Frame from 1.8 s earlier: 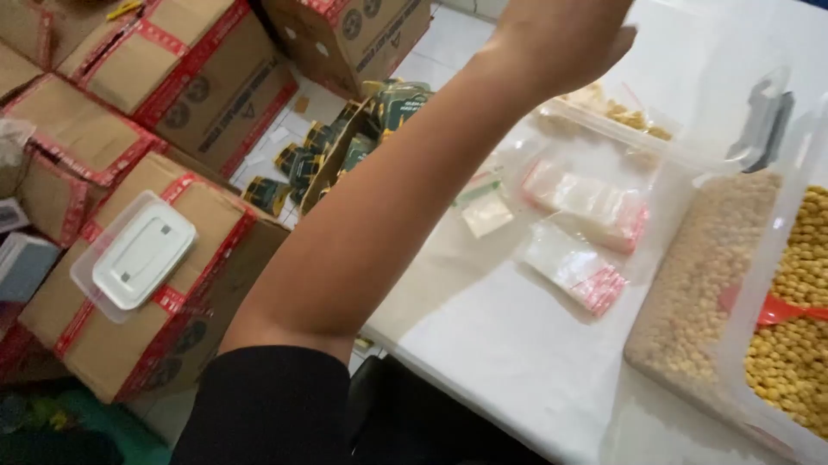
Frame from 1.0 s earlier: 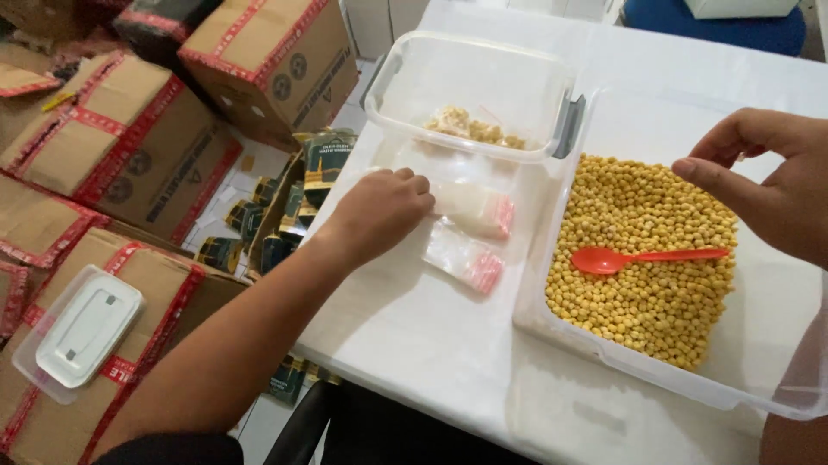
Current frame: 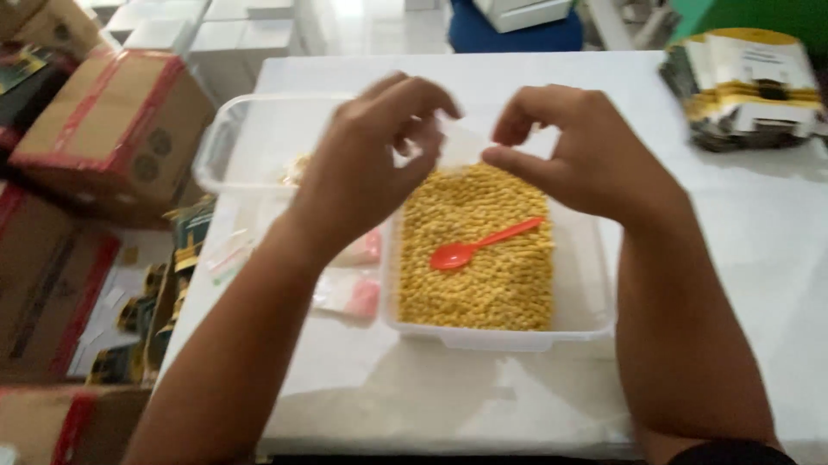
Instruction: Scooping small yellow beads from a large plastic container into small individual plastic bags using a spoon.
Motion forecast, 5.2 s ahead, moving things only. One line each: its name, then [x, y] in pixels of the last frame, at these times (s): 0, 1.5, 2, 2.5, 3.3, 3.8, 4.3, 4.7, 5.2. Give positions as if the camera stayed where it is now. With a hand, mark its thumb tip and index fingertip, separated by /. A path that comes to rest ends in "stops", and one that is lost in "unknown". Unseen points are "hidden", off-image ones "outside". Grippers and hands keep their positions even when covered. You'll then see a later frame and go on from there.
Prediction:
red plastic spoon: [479, 245] [479, 245] [479, 245] [479, 245] [479, 245] [479, 245] [465, 225] [466, 245] [486, 234]
small clear zip bag: [462, 139] [484, 134] [490, 142] [495, 138] [498, 150] [496, 143] [487, 129] [485, 129] [484, 141]
left hand: [433, 135]/[450, 119] [484, 126]/[485, 150] [484, 143]/[482, 155] [495, 171]/[504, 112] [509, 174]/[509, 134] [511, 169]/[500, 131] [499, 153]/[488, 114] [497, 153]/[486, 114] [495, 161]/[488, 128]
right hand: [486, 158]/[503, 147] [476, 154]/[491, 160] [490, 141]/[507, 164] [508, 144]/[508, 152] [491, 148]/[526, 160] [514, 208]/[513, 222] [501, 220]/[509, 234] [489, 228]/[486, 244] [508, 223]/[524, 229]

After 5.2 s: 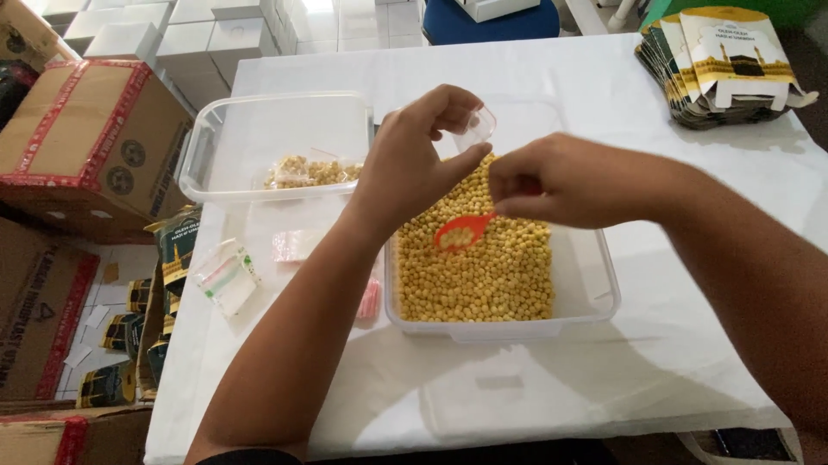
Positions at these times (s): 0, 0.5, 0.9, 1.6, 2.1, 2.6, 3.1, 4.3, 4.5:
red plastic spoon: [481, 222] [580, 122] [566, 128] [528, 167] [486, 231] [586, 127] [572, 121] [494, 230] [474, 270]
small clear zip bag: [475, 129] [483, 158] [481, 162] [472, 109] [466, 103] [481, 139] [485, 153] [468, 121] [460, 110]
left hand: [488, 149]/[478, 115] [506, 177]/[498, 140] [507, 180]/[502, 139] [490, 124]/[474, 100] [482, 110]/[468, 93] [505, 162]/[493, 120] [509, 170]/[502, 133] [475, 106]/[472, 88] [473, 108]/[470, 85]
right hand: [502, 210]/[519, 215] [604, 112]/[620, 121] [590, 116]/[606, 125] [553, 149]/[568, 158] [500, 218]/[526, 226] [608, 119]/[626, 130] [598, 111]/[615, 121] [520, 209]/[519, 226] [488, 250]/[507, 261]

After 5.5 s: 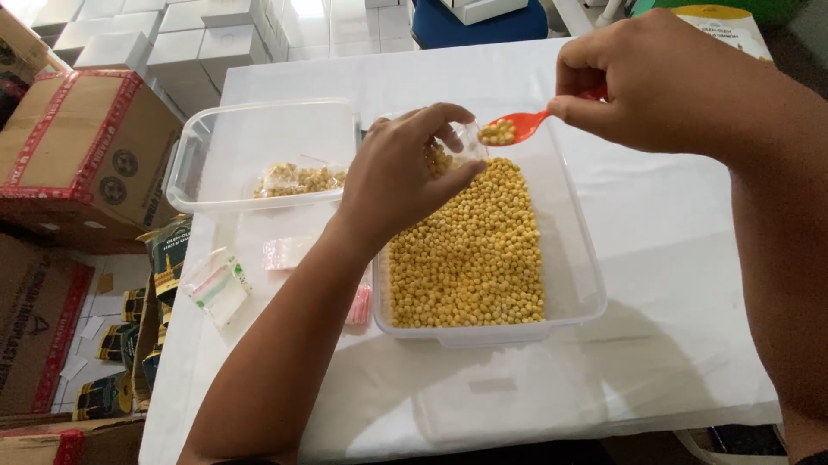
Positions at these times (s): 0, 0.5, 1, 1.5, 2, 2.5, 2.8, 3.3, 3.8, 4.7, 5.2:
red plastic spoon: [538, 118] [545, 112] [541, 116] [466, 238] stops
small clear zip bag: [454, 150] [455, 151] [454, 147] [451, 171] [465, 146] [468, 154] [465, 158] [444, 136] [309, 174] stops
small clear zip bag: hidden hidden hidden hidden hidden hidden hidden hidden hidden [281, 255] [237, 215]
left hand: [485, 162]/[471, 124] [484, 163]/[471, 124] [481, 159]/[458, 125] [482, 169]/[457, 125] [459, 123]/[456, 127] [462, 126]/[456, 134] [463, 128]/[452, 138] [445, 123]/[431, 116] [276, 106]/[242, 45] [273, 261]/[265, 271] [259, 202]/[256, 204]
right hand: [563, 104]/[584, 110] [566, 104]/[589, 107] [559, 112]/[588, 113] [479, 178]/[473, 153] [489, 121]/[496, 128] [478, 123]/[482, 129] [463, 129]/[472, 136] [469, 111]/[476, 121] [448, 163]/[478, 171] [455, 174]/[479, 179] [446, 174]/[478, 180]

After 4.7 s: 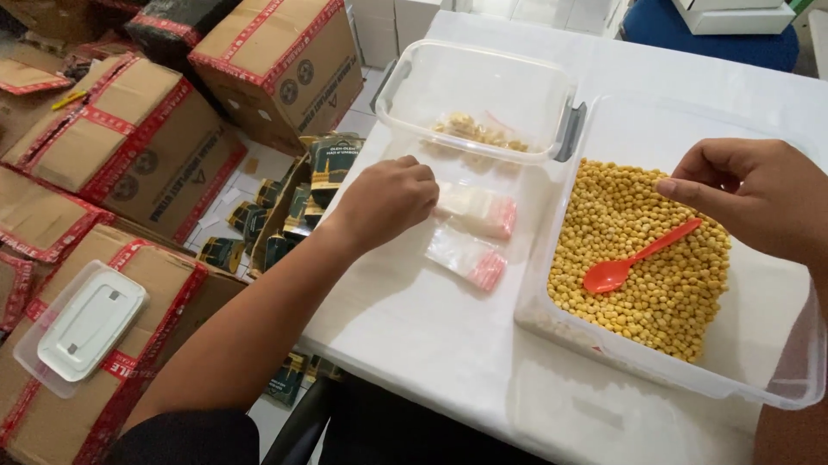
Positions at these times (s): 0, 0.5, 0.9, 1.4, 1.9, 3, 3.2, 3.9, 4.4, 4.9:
red plastic spoon: [637, 258] [637, 258] [637, 258] [637, 258] [637, 258] [637, 258] [637, 258] [637, 258] [633, 281] [617, 252]
small clear zip bag: [440, 198] [454, 143] [748, 129] [715, 146] [746, 147] [753, 140] [743, 140] [731, 119] [720, 128] [721, 129]
left hand: [431, 200]/[421, 206] [476, 139]/[476, 139] [698, 138]/[794, 70] [711, 146]/[768, 85] [782, 151]/[712, 160] [746, 151]/[761, 112] [740, 166]/[788, 108] [735, 149]/[745, 108] [727, 156]/[734, 109] [732, 157]/[730, 112]
right hand: [658, 187]/[682, 203] [659, 182]/[693, 202] [777, 110]/[786, 107] [724, 155]/[712, 155] [727, 142]/[735, 155] [750, 141]/[756, 131] [747, 136]/[762, 138] [779, 127]/[754, 158] [664, 256]/[681, 273] [660, 249]/[648, 263]

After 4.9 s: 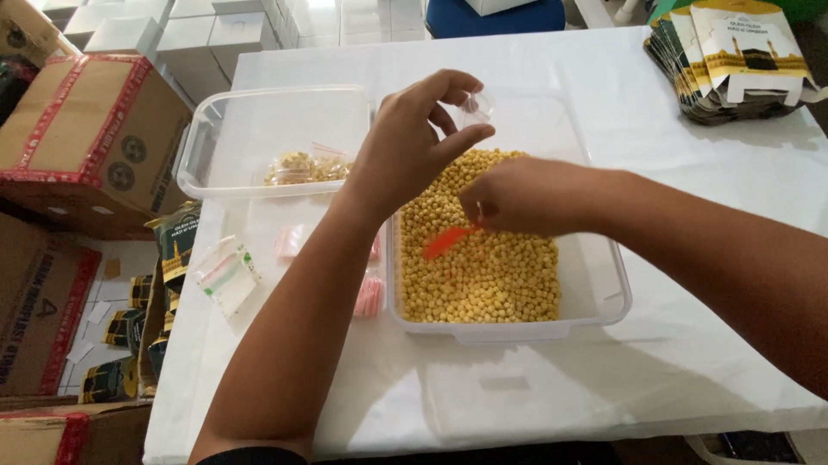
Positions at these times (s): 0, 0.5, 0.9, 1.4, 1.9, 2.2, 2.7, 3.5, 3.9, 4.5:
red plastic spoon: [461, 234] [460, 253] [493, 217] [577, 114] [558, 116] [559, 117] [501, 209] [539, 192] [577, 141] [562, 111]
small clear zip bag: [475, 110] [475, 110] [476, 121] [473, 132] [475, 141] [472, 145] [469, 119] [464, 115] [462, 126] [470, 140]
left hand: [491, 131]/[476, 94] [491, 133]/[482, 91] [494, 141]/[486, 100] [500, 156]/[489, 124] [505, 168]/[495, 130] [503, 168]/[495, 133] [488, 109]/[479, 96] [490, 121]/[479, 95] [496, 138]/[487, 109] [505, 161]/[493, 124]
right hand: [487, 220]/[485, 234] [482, 234]/[483, 252] [514, 204]/[512, 220] [601, 106]/[598, 113] [581, 105]/[583, 118] [588, 108]/[587, 119] [542, 193]/[528, 204] [559, 187]/[562, 193] [598, 136]/[603, 139] [589, 98]/[591, 108]

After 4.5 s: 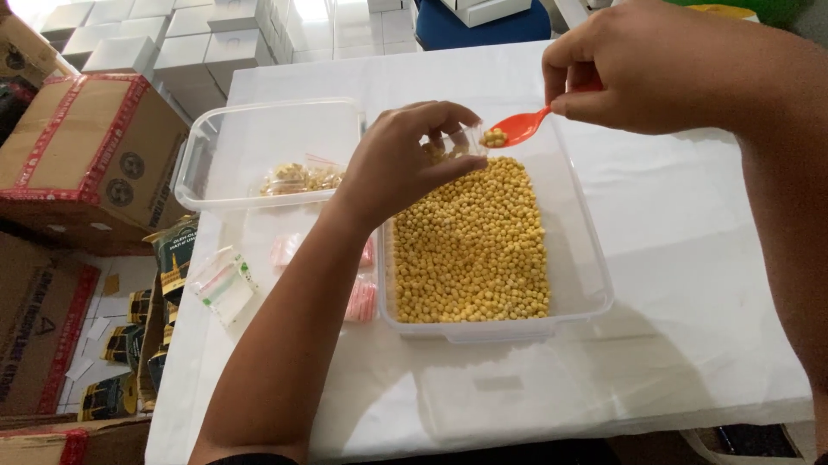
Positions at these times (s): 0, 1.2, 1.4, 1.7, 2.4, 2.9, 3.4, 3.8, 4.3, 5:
red plastic spoon: [538, 118] [481, 289] [483, 269] [519, 197] [538, 126] [539, 125] [539, 122] [490, 226] [466, 236] [466, 236]
small clear zip bag: [454, 147] [452, 121] [450, 119] [448, 134] [457, 154] [453, 151] [457, 151] [460, 159] [465, 141] [467, 139]
left hand: [487, 166]/[475, 131] [465, 115]/[455, 101] [463, 114]/[453, 99] [479, 141]/[468, 115] [485, 172]/[475, 135] [486, 171]/[475, 134] [485, 168]/[472, 137] [476, 147]/[455, 141] [468, 125]/[454, 126] [455, 117]/[450, 125]
right hand: [564, 105]/[567, 114] [507, 270]/[502, 285] [499, 261]/[509, 266] [541, 189]/[537, 196] [562, 115]/[569, 128] [563, 115]/[573, 126] [565, 115]/[570, 123] [508, 204]/[499, 216] [451, 169]/[461, 167] [474, 117]/[486, 123]

